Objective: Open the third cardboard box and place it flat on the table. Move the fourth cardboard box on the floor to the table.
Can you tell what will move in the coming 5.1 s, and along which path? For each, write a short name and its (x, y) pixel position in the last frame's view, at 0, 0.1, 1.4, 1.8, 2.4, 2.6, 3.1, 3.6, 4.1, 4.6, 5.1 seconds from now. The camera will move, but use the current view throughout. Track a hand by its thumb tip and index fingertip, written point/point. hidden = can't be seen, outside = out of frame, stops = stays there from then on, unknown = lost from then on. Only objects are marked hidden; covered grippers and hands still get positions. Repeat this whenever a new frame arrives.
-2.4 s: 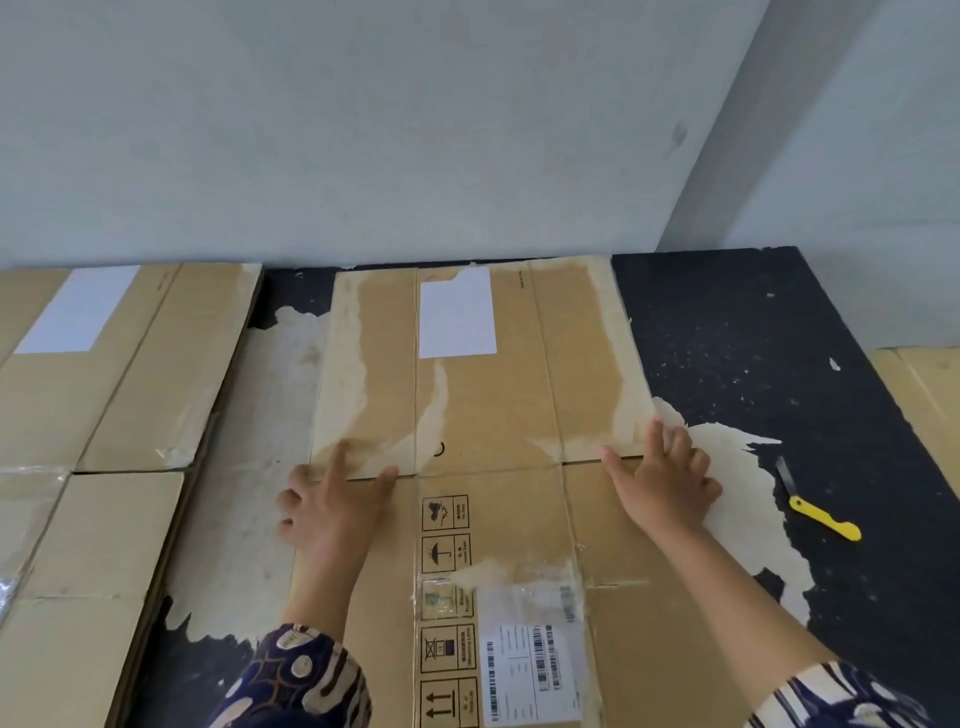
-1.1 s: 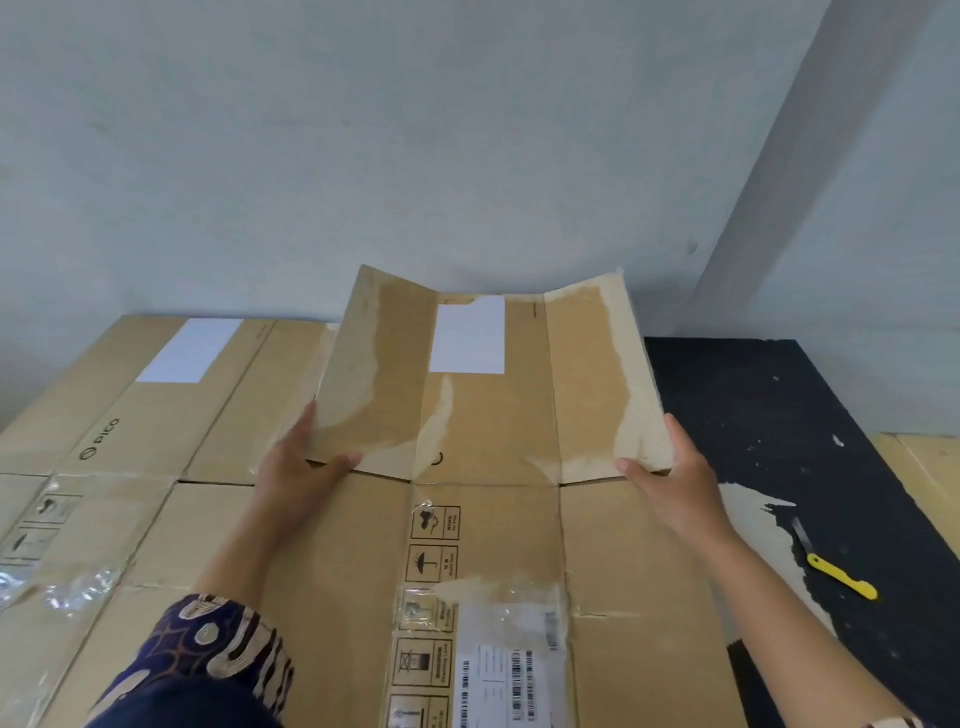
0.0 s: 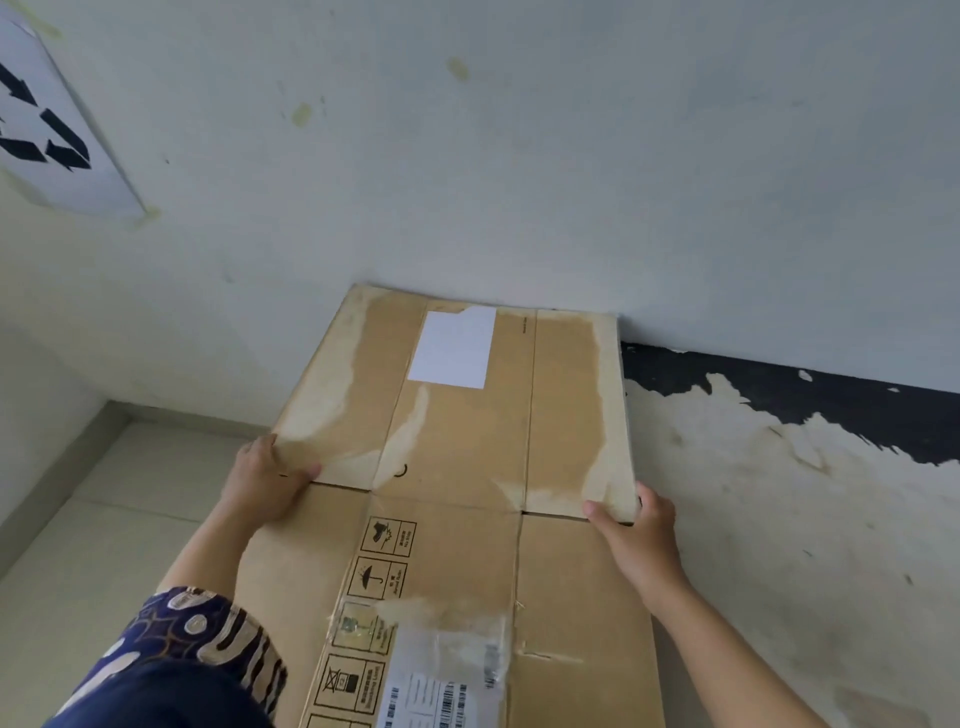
flattened cardboard box with white labels: (441, 518) (428, 513) (426, 523) (585, 537) stops
left hand: (319, 467)/(273, 440) (305, 466)/(271, 435) (439, 540)/(405, 483) (634, 624)/(596, 533) outside outside outside outside outside outside outside
right hand: (586, 501)/(623, 480) (574, 501)/(623, 473) (507, 584)/(525, 512) (764, 657)/(773, 576) outside outside outside outside outside outside outside

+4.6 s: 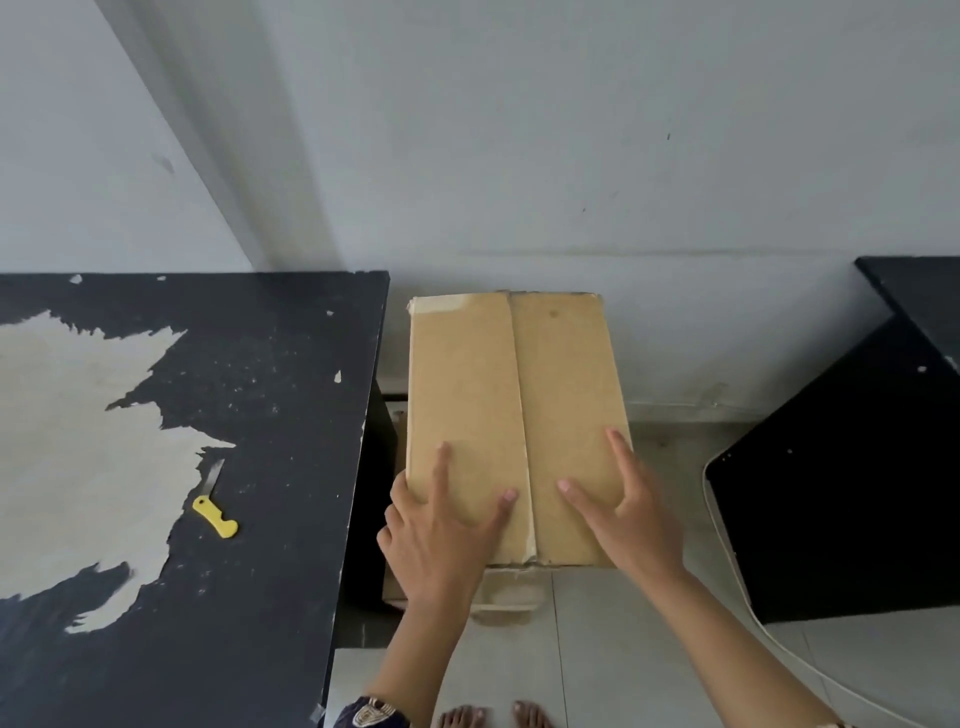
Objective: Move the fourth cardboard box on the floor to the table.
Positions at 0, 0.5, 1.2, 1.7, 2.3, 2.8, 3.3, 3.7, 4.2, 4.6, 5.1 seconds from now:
taped brown cardboard box: (519, 432) (406, 350) outside outside outside outside outside outside outside outside outside
yellow utility knife: (210, 510) (210, 510) (210, 510) (210, 510) (210, 510) (210, 510) (210, 510) (210, 510) (210, 510) (186, 503) outside
left hand: (512, 483)/(437, 436) (373, 407)/(278, 349) outside outside outside outside outside outside outside outside outside
right hand: (560, 477)/(609, 421) (449, 397)/(525, 321) outside outside outside outside outside outside (126, 470)/(180, 447) (159, 513)/(193, 486) outside/(1, 308)

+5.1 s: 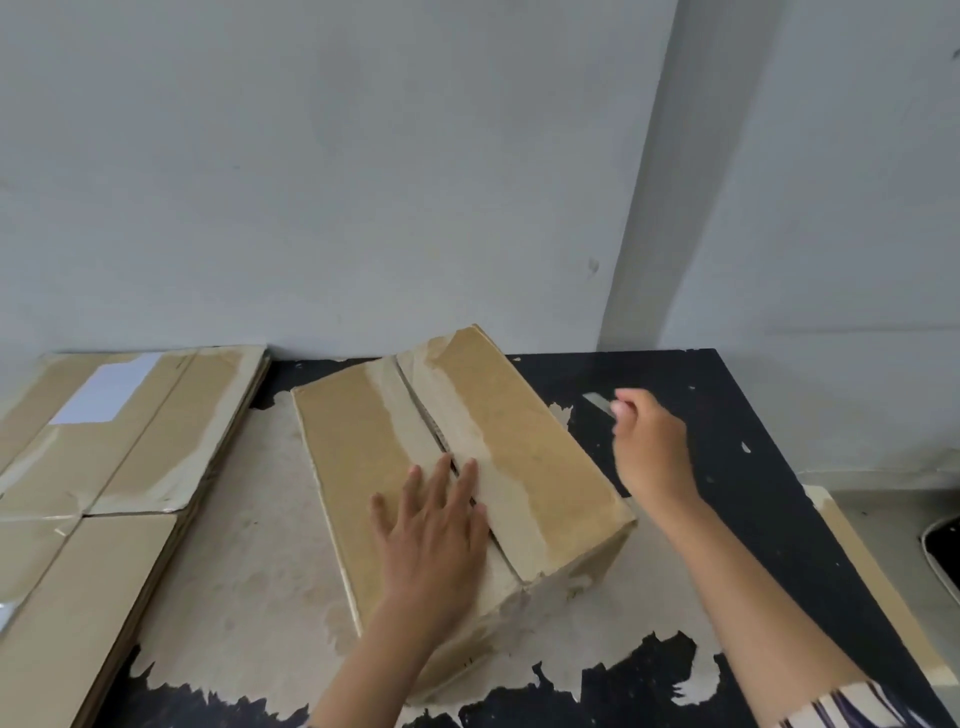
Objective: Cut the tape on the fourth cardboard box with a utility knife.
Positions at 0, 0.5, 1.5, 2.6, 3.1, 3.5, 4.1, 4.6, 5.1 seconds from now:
taped brown cardboard box: (456, 498) (456, 484) (462, 489) (453, 502) (453, 505) (453, 500) (399, 504) (383, 499) (377, 493)
yellow utility knife: (607, 408) (346, 330) (310, 375) (439, 586) (465, 634) (492, 451) (515, 368) (557, 399) (561, 422)
left hand: (480, 492)/(468, 441) (385, 381)/(380, 357) (378, 380)/(377, 356) (405, 429)/(414, 405) (404, 429)/(412, 403) (477, 513)/(498, 506) (542, 527)/(519, 487) (534, 459)/(522, 436) (520, 447)/(509, 433)
right hand: (622, 399)/(613, 390) (424, 363)/(410, 358) (430, 403)/(426, 409) (517, 557)/(503, 547) (542, 567)/(512, 548) (550, 452)/(537, 424) (539, 385)/(528, 368) (571, 434)/(560, 418) (558, 458)/(539, 441)

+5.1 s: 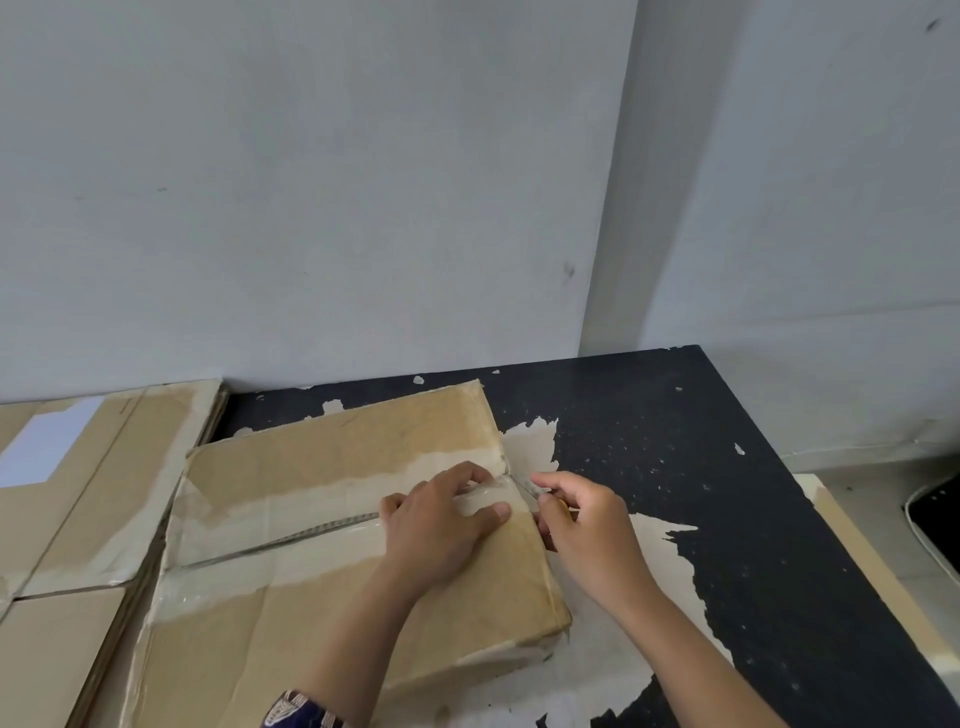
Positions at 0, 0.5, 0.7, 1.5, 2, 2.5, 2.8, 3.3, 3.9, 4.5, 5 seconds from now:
taped brown cardboard box: (345, 555) (341, 558) (343, 562) (341, 562) (344, 560) (343, 559) (343, 559) (344, 560) (343, 558) (359, 586) (411, 579)
yellow utility knife: (547, 498) (530, 488) (533, 493) (548, 517) (540, 485) (535, 478) (533, 476) (532, 476) (558, 474) (507, 425) (600, 550)
left hand: (504, 485)/(491, 468) (505, 488)/(495, 471) (506, 494)/(497, 476) (501, 483)/(499, 482) (483, 514)/(406, 410) (468, 476)/(418, 462) (461, 471)/(415, 469) (459, 470)/(413, 470) (451, 462)/(408, 465) (335, 535)/(290, 537) (374, 442)/(332, 452)
right hand: (546, 493)/(524, 474) (539, 486)/(511, 472) (543, 498)/(518, 483) (556, 518)/(528, 507) (546, 488)/(525, 469) (543, 478)/(523, 459) (541, 476)/(516, 460) (543, 474)/(519, 458) (565, 468)/(542, 451) (513, 420)/(494, 411) (602, 550)/(570, 526)

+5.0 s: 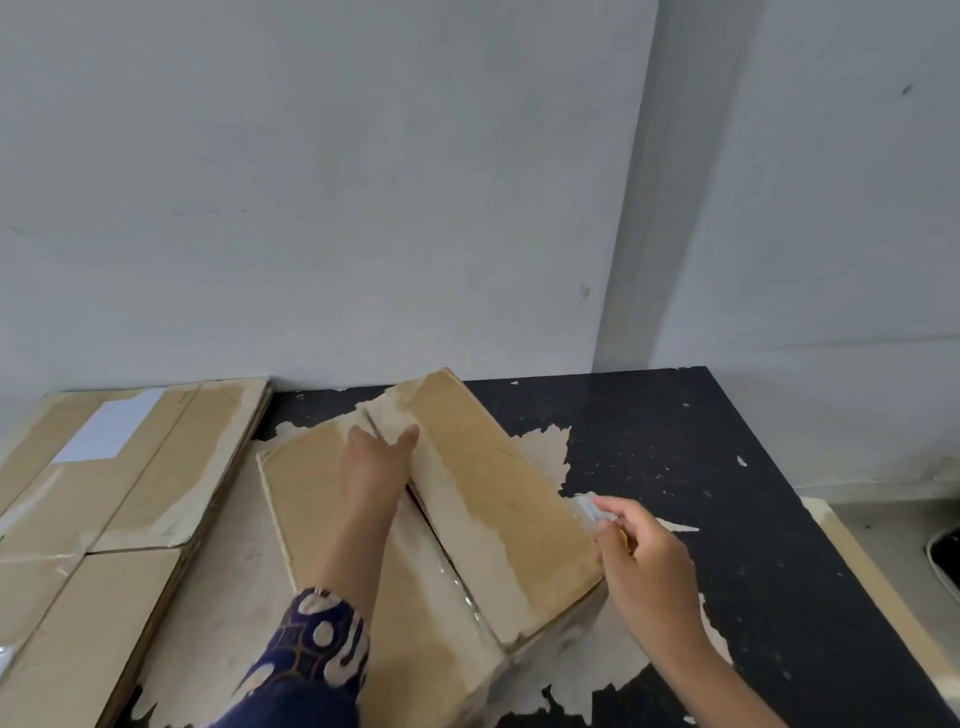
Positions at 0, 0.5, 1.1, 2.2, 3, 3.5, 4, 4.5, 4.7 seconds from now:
taped brown cardboard box: (435, 548) (417, 573) (378, 575) (368, 566) stops
yellow utility knife: (603, 519) (606, 434) (582, 512) (545, 510) (538, 489) (526, 481) (518, 476) (519, 481) (522, 483)
left hand: (410, 425)/(371, 434) (489, 486)/(495, 458) (506, 471)/(502, 477) (497, 483)/(500, 489) (475, 487)/(419, 448) (462, 475)/(410, 496) (459, 466)/(408, 485) stops
right hand: (605, 519)/(577, 499) (607, 423)/(592, 407) (582, 506)/(570, 483) (548, 507)/(523, 501) (546, 489)/(525, 474) (535, 480)/(512, 467) (526, 466)/(506, 460) (525, 474)/(503, 468) (531, 477)/(508, 470)

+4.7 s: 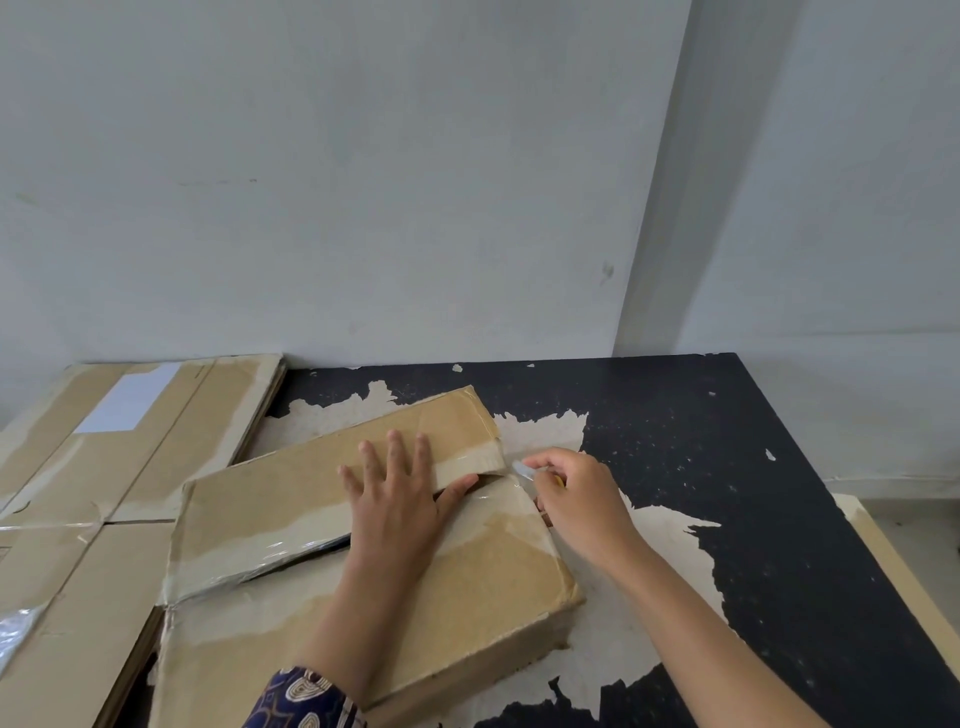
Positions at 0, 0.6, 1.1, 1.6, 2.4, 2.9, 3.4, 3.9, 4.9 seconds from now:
taped brown cardboard box: (370, 558) (367, 558) (359, 565) (358, 567) (358, 566) (358, 565) (356, 565) (352, 571) (348, 560)
yellow utility knife: (534, 473) (518, 466) (521, 481) (518, 494) (520, 496) (518, 478) (510, 487) (555, 472) (727, 607)
left hand: (466, 451)/(416, 469) (465, 450)/(416, 470) (467, 462)/(416, 473) (467, 459)/(419, 475) (465, 457)/(416, 470) (467, 460)/(417, 471) (466, 464)/(413, 465) (435, 412)/(412, 426) (420, 587)/(394, 568)
right hand: (544, 467)/(520, 458) (534, 462)/(508, 454) (535, 477)/(509, 468) (539, 481)/(514, 479) (545, 479)/(521, 467) (543, 470)/(521, 453) (531, 475)/(502, 467) (570, 453)/(545, 442) (446, 481)/(467, 428)

